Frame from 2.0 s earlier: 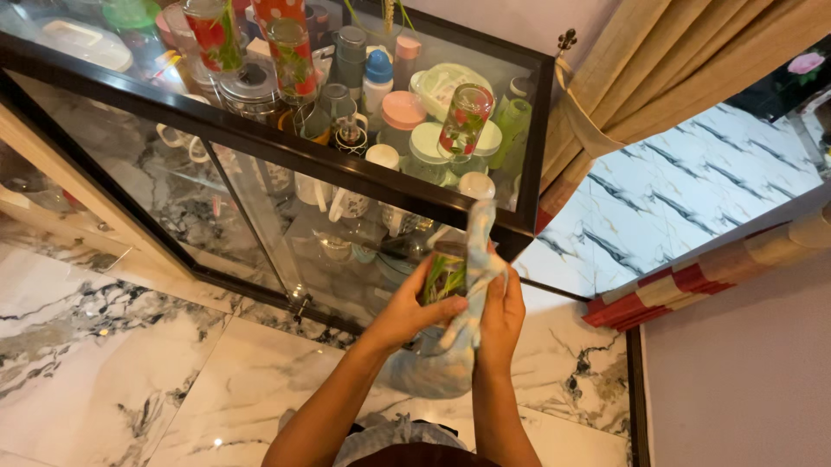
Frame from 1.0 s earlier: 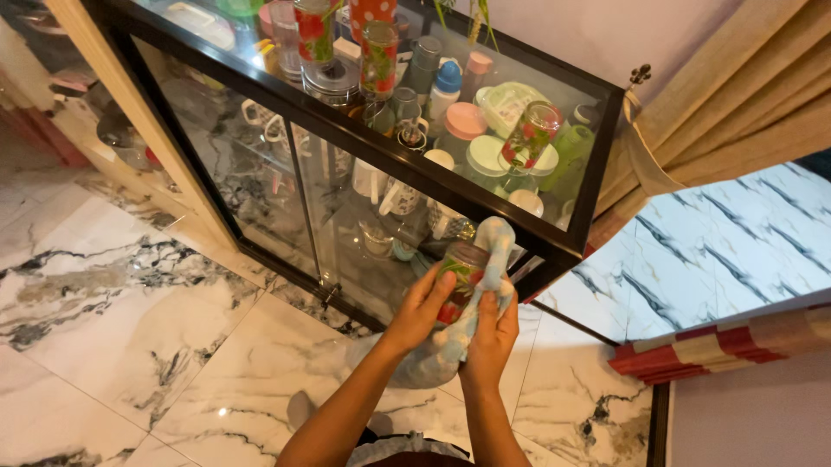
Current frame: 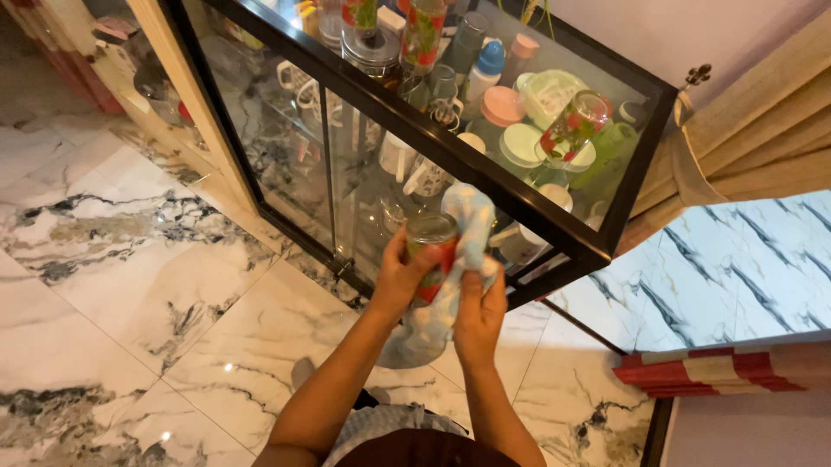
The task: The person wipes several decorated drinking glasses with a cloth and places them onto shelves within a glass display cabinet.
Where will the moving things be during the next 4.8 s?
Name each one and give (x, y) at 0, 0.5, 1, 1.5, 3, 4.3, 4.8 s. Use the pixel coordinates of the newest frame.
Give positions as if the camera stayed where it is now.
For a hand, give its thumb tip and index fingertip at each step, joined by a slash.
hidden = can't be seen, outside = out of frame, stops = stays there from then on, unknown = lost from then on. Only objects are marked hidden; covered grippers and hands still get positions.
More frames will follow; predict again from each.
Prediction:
blue and white patterned cloth: (449, 279) (423, 299) (413, 333) (408, 333) (519, 315) (493, 281) (444, 189)
drinking glass with red flowers: (431, 254) (410, 233) (432, 258) (449, 239) (509, 85) (519, 103) (519, 103)
drinking glass with red flowers: (423, 34) (423, 34) (423, 34) (423, 34) (423, 34) (422, 23) (397, 132)
left hand: (432, 251)/(436, 225) (398, 217)/(422, 212) (439, 282)/(459, 226) (435, 248)/(460, 195) (538, 92)/(503, 53) (451, 51)/(396, 15) (423, 167)/(413, 128)
right hand: (471, 270)/(466, 260) (421, 300)/(421, 283) (436, 323)/(434, 272) (450, 292)/(451, 256) (538, 312)/(543, 280) (522, 278)/(523, 247) (454, 189)/(496, 149)

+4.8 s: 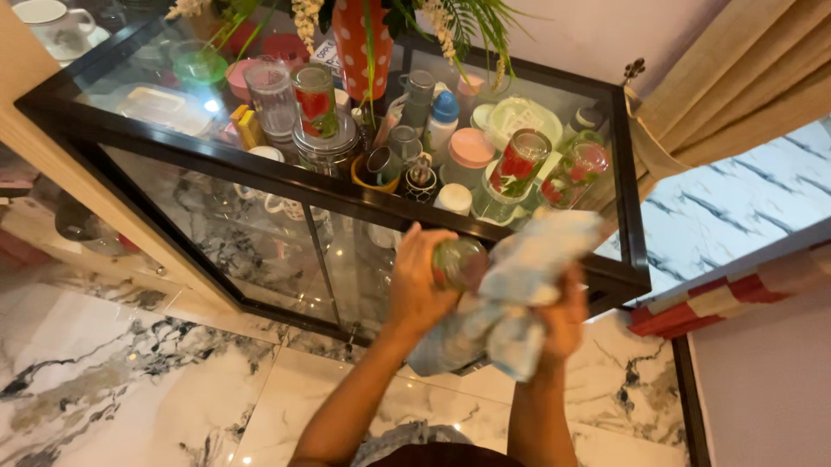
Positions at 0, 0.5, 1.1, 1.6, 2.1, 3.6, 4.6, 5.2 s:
blue and white patterned cloth: (509, 296) (416, 292) (388, 317) (372, 317) (413, 322) (361, 307) (352, 324) (354, 334)
drinking glass with red flowers: (457, 265) hidden hidden (362, 337) (365, 295) (331, 294) (317, 323) (332, 311)
left hand: (467, 267)/(450, 235) (428, 298)/(412, 264) (409, 309)/(380, 268) (391, 317)/(379, 268) (396, 302)/(372, 259) (358, 311)/(356, 272) (345, 322)/(344, 290) (334, 294)/(353, 279)
right hand: (524, 296)/(546, 240) (409, 322)/(418, 294) (403, 334)/(400, 313) (385, 330)/(381, 291) (436, 307)/(415, 295) (365, 329)/(381, 287) (364, 334)/(370, 296) (365, 332)/(371, 297)

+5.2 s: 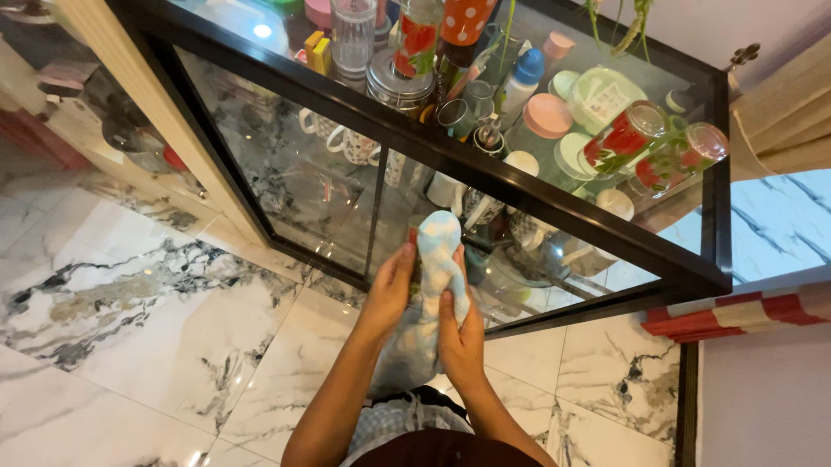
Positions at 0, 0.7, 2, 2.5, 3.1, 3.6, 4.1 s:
blue and white patterned cloth: (432, 292) (453, 293) (514, 295) (541, 273) (534, 253) (545, 293) (600, 247)
drinking glass with red flowers: (417, 266) (414, 250) (598, 205) (574, 174) (557, 169) (601, 197) (582, 89)
left hand: (405, 249)/(421, 238) (384, 237)/(430, 239) (616, 223)/(602, 179) (582, 172)/(582, 159) (586, 182)/(565, 152) (604, 208)/(624, 188) (614, 117)/(588, 72)
right hand: (446, 291)/(452, 257) (460, 313)/(469, 289) (529, 268)/(526, 255) (545, 267)/(561, 219) (544, 226)/(542, 204) (577, 238)/(551, 232) (637, 221)/(615, 207)

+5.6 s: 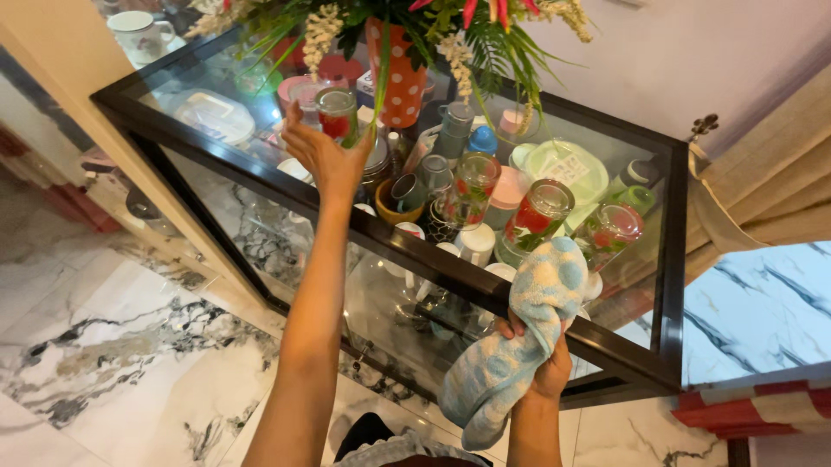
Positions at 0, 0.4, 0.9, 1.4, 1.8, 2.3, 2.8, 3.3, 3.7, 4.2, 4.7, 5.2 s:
blue and white patterned cloth: (519, 337) (502, 342) (475, 316) (447, 375) outside outside outside outside outside outside (360, 448) (409, 336)
drinking glass with red flowers: (336, 118) (344, 121) (444, 308) (409, 376) outside outside outside outside outside outside outside (338, 318)
left hand: (376, 124)/(293, 101) (373, 143)/(338, 119) (463, 327)/(452, 272) (426, 387)/(425, 333) outside/(359, 439) outside outside outside outside outside (251, 392)/(304, 359) (353, 298)/(336, 267)
right hand: (566, 320)/(545, 300) (556, 319)/(536, 296) (494, 338)/(489, 310) (465, 383)/(459, 349) outside outside outside outside outside outside (364, 436)/(370, 406) (395, 366)/(393, 343)

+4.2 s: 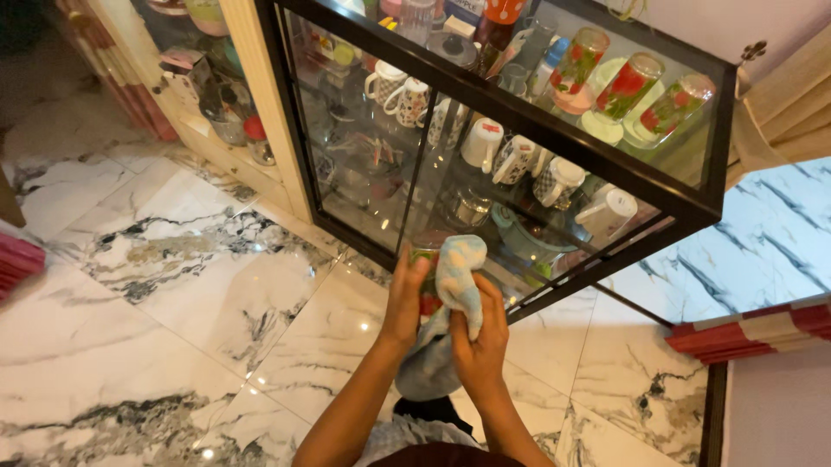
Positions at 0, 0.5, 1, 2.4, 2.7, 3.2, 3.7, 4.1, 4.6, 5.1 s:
blue and white patterned cloth: (448, 305) (485, 253) (521, 177) (438, 25) outside (355, 40) stops
drinking glass with red flowers: (427, 276) (470, 190) (507, 121) (416, 23) outside (362, 9) (357, 39) (210, 62) (8, 60) outside
left hand: (418, 262)/(432, 240) (449, 159)/(473, 153) (510, 113)/(482, 103) (423, 12)/outside outside (372, 1)/outside (375, 40)/outside (214, 60)/(170, 19) outside outside
right hand: (461, 303)/(465, 280) (503, 228)/(503, 211) (517, 191)/(522, 167) (453, 78)/outside (397, 3)/outside outside (350, 87)/(371, 23) (217, 105)/(217, 66) outside/(5, 53) outside

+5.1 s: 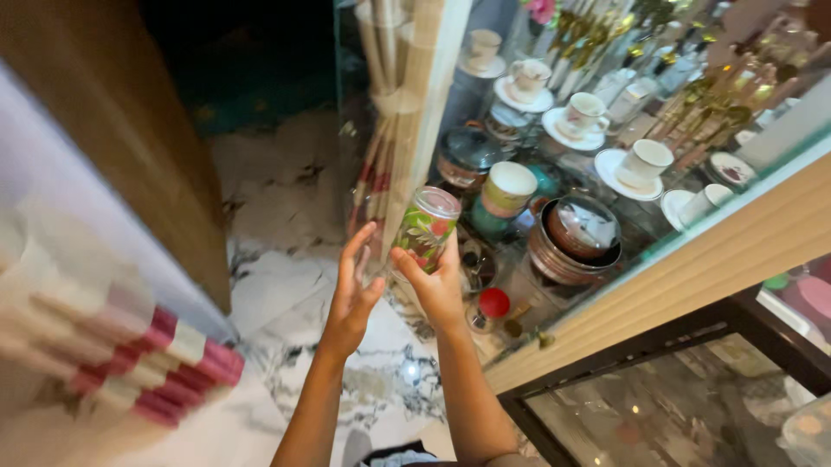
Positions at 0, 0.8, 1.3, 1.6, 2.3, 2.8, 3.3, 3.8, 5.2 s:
drinking glass with red flowers: (425, 230) outside outside outside outside hidden hidden hidden hidden
left hand: (388, 282)/(372, 226) (492, 54)/(512, 24) (511, 34)/(532, 8) (528, 33)/(547, 8) (528, 32)/(543, 10) (529, 56)/(546, 29) (503, 167)/(525, 154) (481, 333)/(507, 332) outside
right hand: (397, 253)/(423, 216) outside outside outside outside outside (529, 189)/(550, 187) (505, 405)/(526, 405) outside

